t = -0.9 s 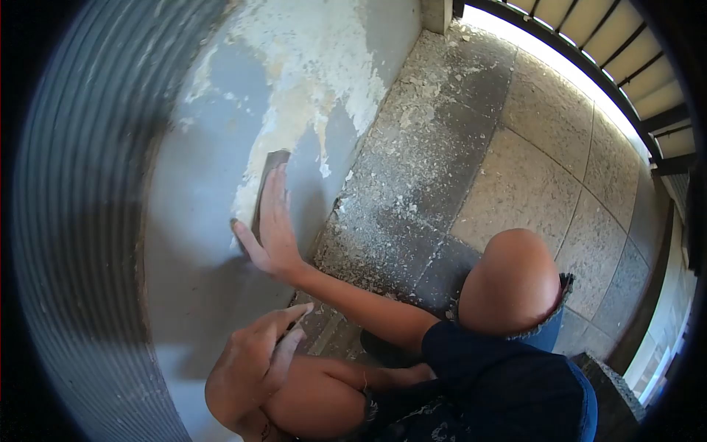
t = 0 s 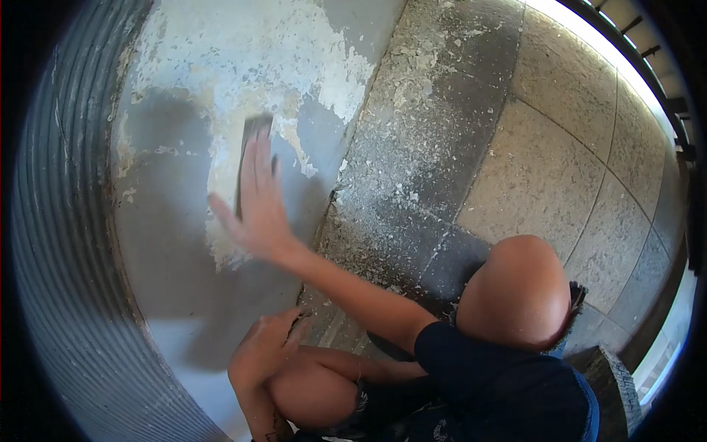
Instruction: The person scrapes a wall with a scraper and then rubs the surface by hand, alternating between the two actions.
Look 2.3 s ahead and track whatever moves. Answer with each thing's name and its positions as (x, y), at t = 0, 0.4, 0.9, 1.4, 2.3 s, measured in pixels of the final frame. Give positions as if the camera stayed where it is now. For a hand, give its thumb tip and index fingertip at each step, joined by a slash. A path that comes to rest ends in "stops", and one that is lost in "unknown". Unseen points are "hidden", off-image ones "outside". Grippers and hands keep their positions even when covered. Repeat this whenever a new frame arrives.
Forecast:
gray sandpaper sheet: (254, 146) (248, 140) (273, 78) (248, 175) (235, 235)
thin dark scraper: (296, 324) (288, 312) (290, 329) (286, 334) (292, 343)
left hand: (307, 328)/(303, 314) (294, 311)/(292, 299) (297, 332)/(299, 318) (295, 335)/(297, 319) (307, 359)/(321, 337)
right hand: (215, 191)/(261, 135) (212, 190)/(252, 128) (215, 108)/(283, 66) (210, 226)/(253, 162) (214, 287)/(235, 235)

